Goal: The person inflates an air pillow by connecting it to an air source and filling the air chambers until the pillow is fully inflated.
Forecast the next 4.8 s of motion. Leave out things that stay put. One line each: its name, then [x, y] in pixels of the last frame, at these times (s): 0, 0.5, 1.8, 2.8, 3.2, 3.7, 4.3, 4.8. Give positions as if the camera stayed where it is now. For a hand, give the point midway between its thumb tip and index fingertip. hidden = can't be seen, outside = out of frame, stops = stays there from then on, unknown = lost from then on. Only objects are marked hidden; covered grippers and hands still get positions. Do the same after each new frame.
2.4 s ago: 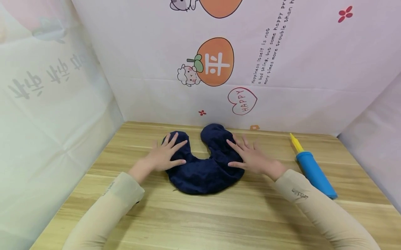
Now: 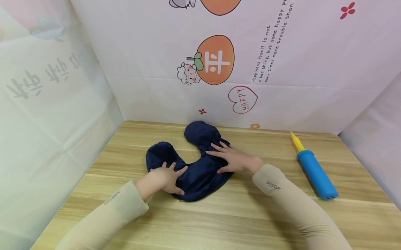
navy U-shaped inflatable neck pillow: [201, 175] [201, 175] [204, 170] [206, 166] [206, 165] [207, 161] [204, 158] [204, 158]
left hand: [189, 180] [197, 176] [205, 183] [208, 181] [209, 185] [212, 183] [212, 178] [211, 179]
right hand: [216, 163] [217, 162] [213, 160] [211, 155] [213, 158] [211, 155] [207, 150] [208, 150]

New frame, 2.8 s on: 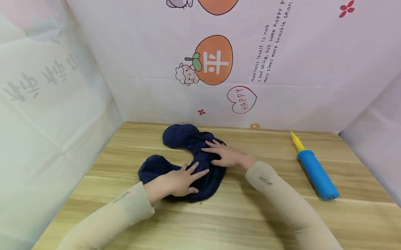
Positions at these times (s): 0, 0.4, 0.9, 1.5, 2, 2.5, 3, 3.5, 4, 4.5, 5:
navy U-shaped inflatable neck pillow: [206, 167] [206, 166] [206, 162] [203, 158] stops
left hand: [208, 182] [208, 186] [212, 184] [211, 179] [210, 180] [210, 180] [212, 185] [211, 190] [206, 193] [206, 184] [205, 180]
right hand: [211, 156] [212, 159] [210, 156] [207, 151] [207, 151] [216, 151] [225, 158] [227, 174] [223, 180] [220, 186] [214, 187]

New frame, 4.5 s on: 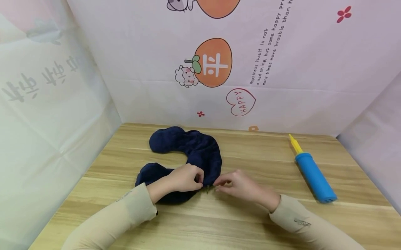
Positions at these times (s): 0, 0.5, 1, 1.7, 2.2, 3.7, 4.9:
left hand: [205, 186] [204, 182] [205, 180] [205, 177] [205, 180] [205, 183] [203, 191]
right hand: [219, 188] [213, 189] [210, 182] [207, 178] [212, 176] [224, 168] [230, 163]

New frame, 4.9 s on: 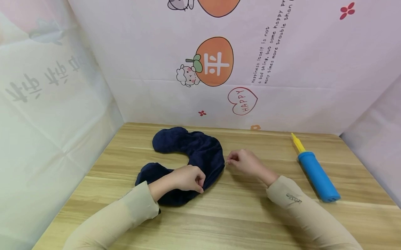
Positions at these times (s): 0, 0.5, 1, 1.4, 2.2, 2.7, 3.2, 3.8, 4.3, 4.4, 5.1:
left hand: [205, 191] [220, 177] [216, 180] [213, 181] [211, 183] [209, 185] [208, 187] [209, 192] stops
right hand: [232, 162] [233, 162] [232, 161] [231, 158] [232, 151] [234, 148] [235, 147] [233, 146] [232, 144] [232, 144] [229, 141]

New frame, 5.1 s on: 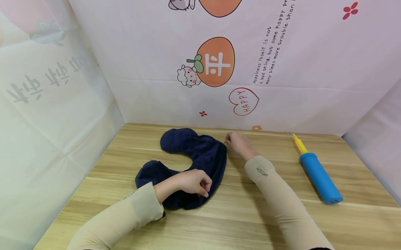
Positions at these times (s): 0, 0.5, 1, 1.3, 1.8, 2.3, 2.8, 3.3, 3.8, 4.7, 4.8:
left hand: [209, 195] [209, 192] [213, 182] [216, 180] [211, 172] [206, 163] [204, 163] [209, 162] [209, 160] stops
right hand: [230, 142] [228, 142] [230, 143] [230, 144] [229, 148] [223, 157] [215, 164] [215, 163] [214, 159] stops

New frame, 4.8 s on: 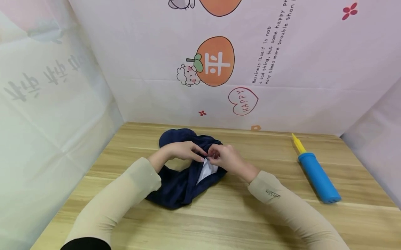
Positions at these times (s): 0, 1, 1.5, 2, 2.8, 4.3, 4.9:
right hand: [214, 157] [212, 156] [214, 154] [214, 153] [216, 152] [286, 137] [317, 149]

